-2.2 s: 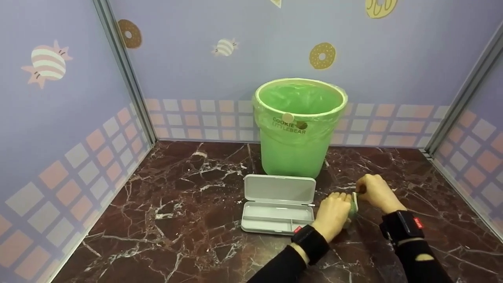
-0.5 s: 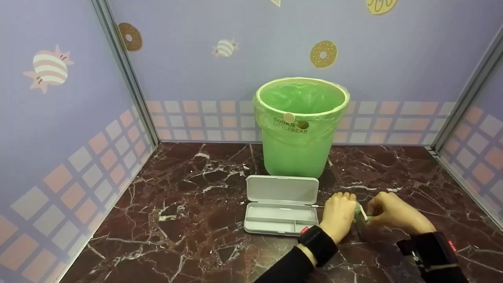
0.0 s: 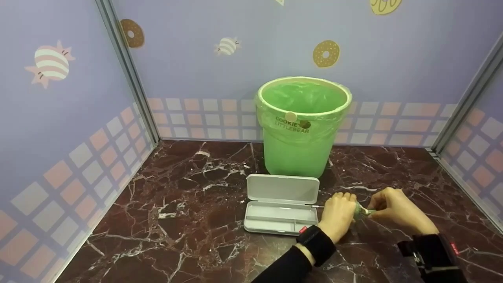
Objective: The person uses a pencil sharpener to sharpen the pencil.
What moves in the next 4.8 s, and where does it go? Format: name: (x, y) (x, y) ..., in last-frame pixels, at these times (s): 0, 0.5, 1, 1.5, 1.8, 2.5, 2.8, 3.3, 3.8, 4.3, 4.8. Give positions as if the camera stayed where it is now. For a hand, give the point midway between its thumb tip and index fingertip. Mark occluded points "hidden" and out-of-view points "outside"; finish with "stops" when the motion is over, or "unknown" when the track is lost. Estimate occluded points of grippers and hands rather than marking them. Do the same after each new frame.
right hand: (367, 212) (363, 195) (359, 196) unknown

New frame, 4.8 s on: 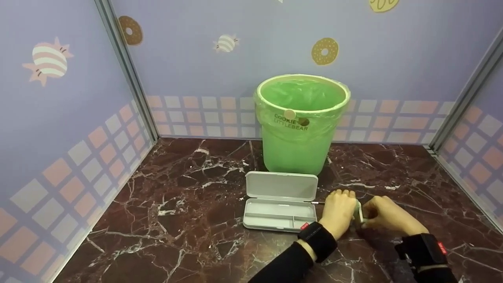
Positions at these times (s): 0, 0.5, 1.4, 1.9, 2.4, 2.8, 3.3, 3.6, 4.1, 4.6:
right hand: (361, 221) (365, 215) (359, 191) (356, 194) (355, 211) (358, 219) (360, 221) (365, 216) (362, 197) (356, 192)

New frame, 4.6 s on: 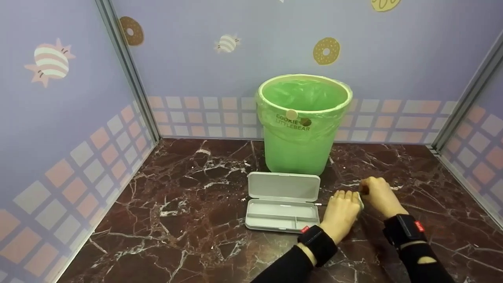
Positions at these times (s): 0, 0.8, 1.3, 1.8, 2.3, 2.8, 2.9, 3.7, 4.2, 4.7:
right hand: (359, 192) (360, 220) (369, 217) (368, 208) (363, 191) (358, 196) (357, 201) (362, 221) (367, 208) (361, 190)

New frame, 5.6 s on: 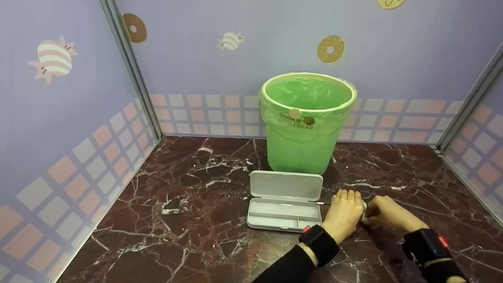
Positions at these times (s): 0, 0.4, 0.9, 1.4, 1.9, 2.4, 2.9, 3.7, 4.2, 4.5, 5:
right hand: (362, 219) (371, 219) (370, 205) (366, 194) (362, 190) (360, 209) (366, 220) (370, 202) (367, 194) (361, 189) (363, 206)

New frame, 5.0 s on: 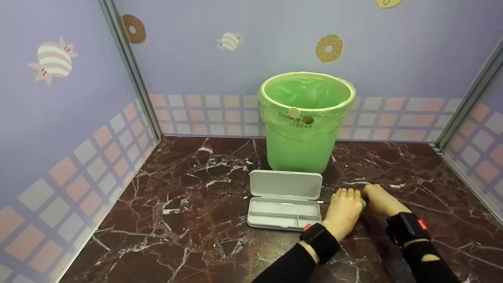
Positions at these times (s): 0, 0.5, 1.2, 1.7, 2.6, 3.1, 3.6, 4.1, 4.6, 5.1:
right hand: (363, 204) (365, 219) (371, 206) (366, 192) (361, 211) (367, 218) (369, 202) (364, 190) (360, 194) (359, 208)

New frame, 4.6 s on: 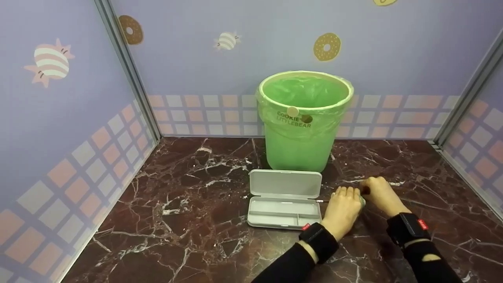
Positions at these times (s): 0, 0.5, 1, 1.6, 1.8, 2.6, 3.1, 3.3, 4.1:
right hand: (360, 192) (358, 206) (362, 216) (367, 210) (369, 206) (362, 185) (359, 193) (359, 200) (362, 215)

